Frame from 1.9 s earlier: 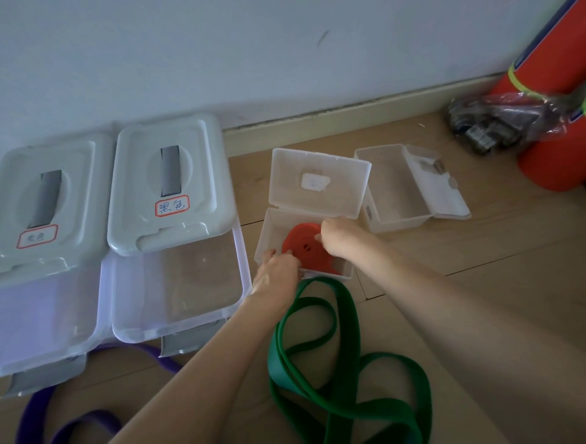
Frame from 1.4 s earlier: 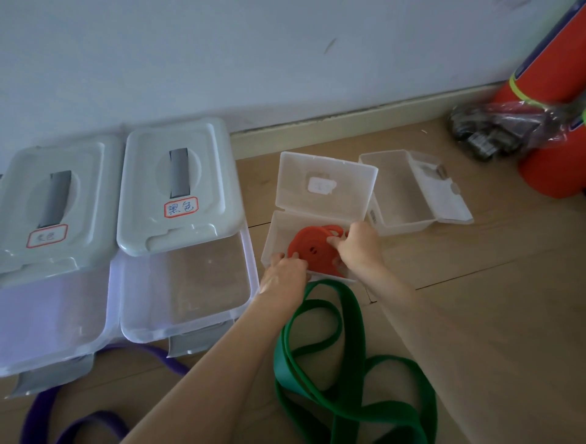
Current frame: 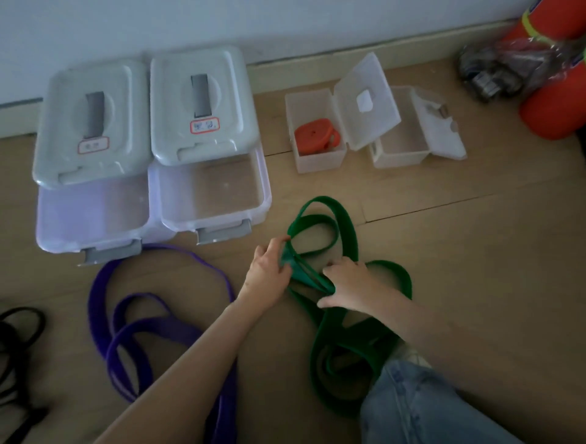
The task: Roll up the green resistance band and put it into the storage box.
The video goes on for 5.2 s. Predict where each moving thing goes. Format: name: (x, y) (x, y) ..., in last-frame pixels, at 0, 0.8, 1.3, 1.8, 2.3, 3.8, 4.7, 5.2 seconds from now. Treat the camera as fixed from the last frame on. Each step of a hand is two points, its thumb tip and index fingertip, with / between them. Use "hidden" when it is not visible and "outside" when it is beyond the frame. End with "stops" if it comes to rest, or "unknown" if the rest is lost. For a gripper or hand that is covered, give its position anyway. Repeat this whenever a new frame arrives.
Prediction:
green resistance band: (328, 298) (321, 392) hidden hidden outside (259, 357) hidden hidden
left hand: (285, 263)/(289, 234) outside/(370, 281) unknown

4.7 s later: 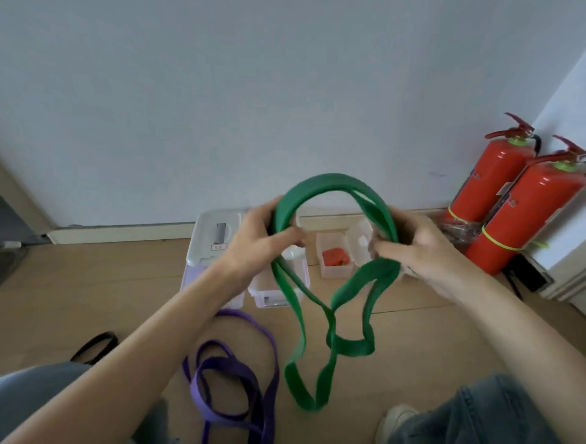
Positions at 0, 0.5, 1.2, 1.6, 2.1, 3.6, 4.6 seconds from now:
green resistance band: (357, 279) (342, 303) (324, 294) (364, 296) (325, 309) (339, 329) (322, 329)
left hand: (305, 235)/(306, 229) (315, 304)/(313, 296) (319, 289)/(313, 285) (292, 310)/(288, 307) (308, 297)/(307, 287) (310, 279)/(313, 286) (291, 296)/(307, 286)
right hand: (363, 247)/(372, 242) (335, 282)/(339, 271) (306, 323)/(307, 295) (344, 253)/(338, 246) (320, 282)/(317, 257) (317, 262)/(314, 259) (301, 296)/(294, 275)

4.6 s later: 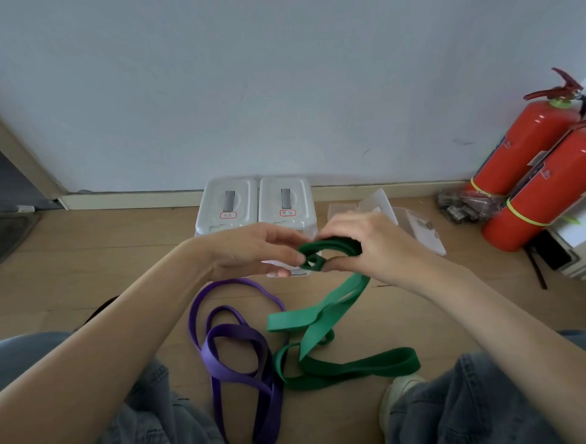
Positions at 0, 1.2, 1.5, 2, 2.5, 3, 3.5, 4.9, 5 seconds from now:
green resistance band: (337, 300) (318, 243) (319, 249) (321, 241) (318, 264) (315, 246) (312, 223) (316, 232) (314, 251)
left hand: (304, 265)/(321, 255) (308, 252)/(308, 232) (319, 268)/(314, 246) (318, 255)/(317, 239) (321, 286)/(312, 265) (312, 266)/(311, 242) (315, 232)/(311, 219) (314, 243)/(310, 231) (313, 272)/(311, 254)
right hand: (315, 265)/(308, 243) (311, 245)/(299, 228) (317, 258)/(303, 238) (315, 256)/(324, 235) (316, 277)/(318, 248) (310, 255)/(314, 237) (309, 241)/(326, 209) (316, 242)/(322, 216) (314, 265)/(319, 234)

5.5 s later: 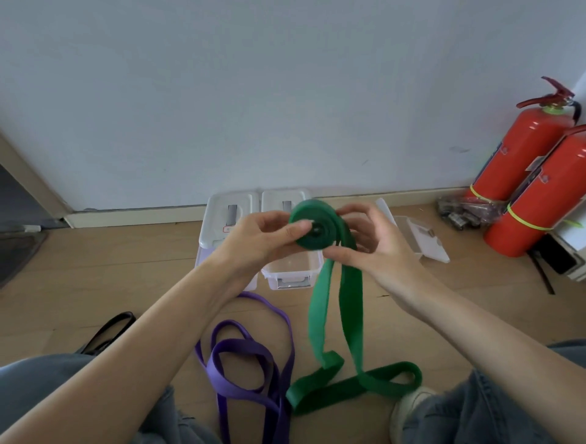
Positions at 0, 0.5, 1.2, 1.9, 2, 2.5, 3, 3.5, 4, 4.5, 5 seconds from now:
green resistance band: (316, 225) (324, 245) (324, 258) (328, 240) (328, 259) (325, 245) (319, 226) (315, 216) (323, 250) (327, 240) (316, 218)
left hand: (312, 229)/(313, 225) (316, 261)/(316, 236) (318, 272)/(323, 246) (316, 248)/(318, 217) (321, 272)/(327, 241) (319, 255)/(323, 227) (313, 236)/(313, 217) (305, 216)/(311, 202) (318, 257)/(318, 235) (316, 250)/(319, 221) (305, 223)/(306, 205)
right hand: (324, 246)/(333, 217) (328, 256)/(319, 228) (323, 269)/(326, 239) (336, 253)/(336, 227) (332, 267)/(324, 242) (331, 250)/(337, 225) (330, 241)/(343, 211) (331, 227)/(348, 200) (323, 249)/(325, 215) (331, 235)/(328, 212) (335, 225)/(345, 195)

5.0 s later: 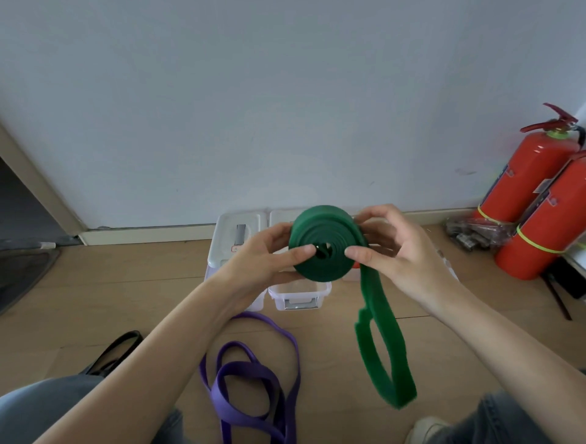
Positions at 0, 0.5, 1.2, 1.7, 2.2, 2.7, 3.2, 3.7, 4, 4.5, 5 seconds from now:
small clear box with latched lid: (446, 264) (446, 264) (446, 264) (446, 264) (446, 264) (446, 264) (446, 264) (446, 264) (446, 264) (434, 272) (437, 266)
green resistance band: (325, 244) (322, 281) (327, 258) (341, 254) (395, 250) (416, 269) (407, 280) (415, 290) (438, 294) (438, 282) (417, 301)
left hand: (314, 249)/(315, 231) (321, 279)/(322, 257) (317, 260)/(321, 243) (327, 249)/(326, 234) (389, 241)/(387, 221) (412, 260)/(401, 260) (406, 271)/(401, 272) (417, 274)/(408, 281) (410, 268)/(408, 268) (416, 319)/(429, 309) (396, 320)/(407, 313)
right hand: (343, 251)/(352, 221) (331, 283)/(338, 245) (345, 263)/(355, 235) (352, 257)/(366, 229) (399, 235)/(385, 213) (429, 253)/(423, 242) (424, 271)/(415, 264) (412, 296)/(430, 276) (432, 296)/(453, 289) (445, 279)/(439, 283) (416, 312)/(429, 294)

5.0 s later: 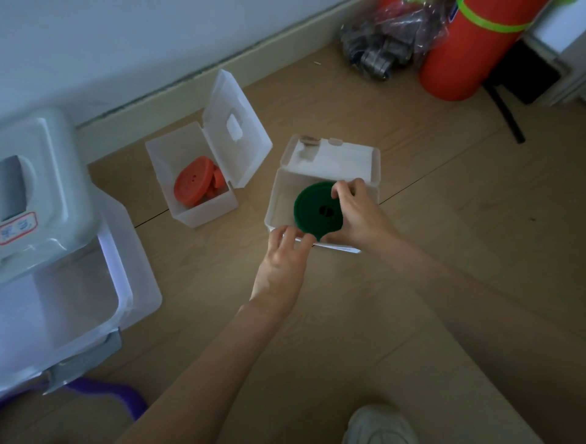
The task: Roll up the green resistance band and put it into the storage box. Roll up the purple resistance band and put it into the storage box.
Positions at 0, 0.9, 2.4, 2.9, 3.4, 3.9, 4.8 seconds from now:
small clear box with latched lid: (316, 188) (309, 140) hidden hidden hidden hidden hidden
green resistance band: (320, 211) (290, 152) hidden hidden hidden hidden hidden
left hand: (291, 269)/(304, 251) (258, 257)/(266, 225) unknown
right hand: (318, 241)/(333, 197) (285, 173)/(298, 164) unknown

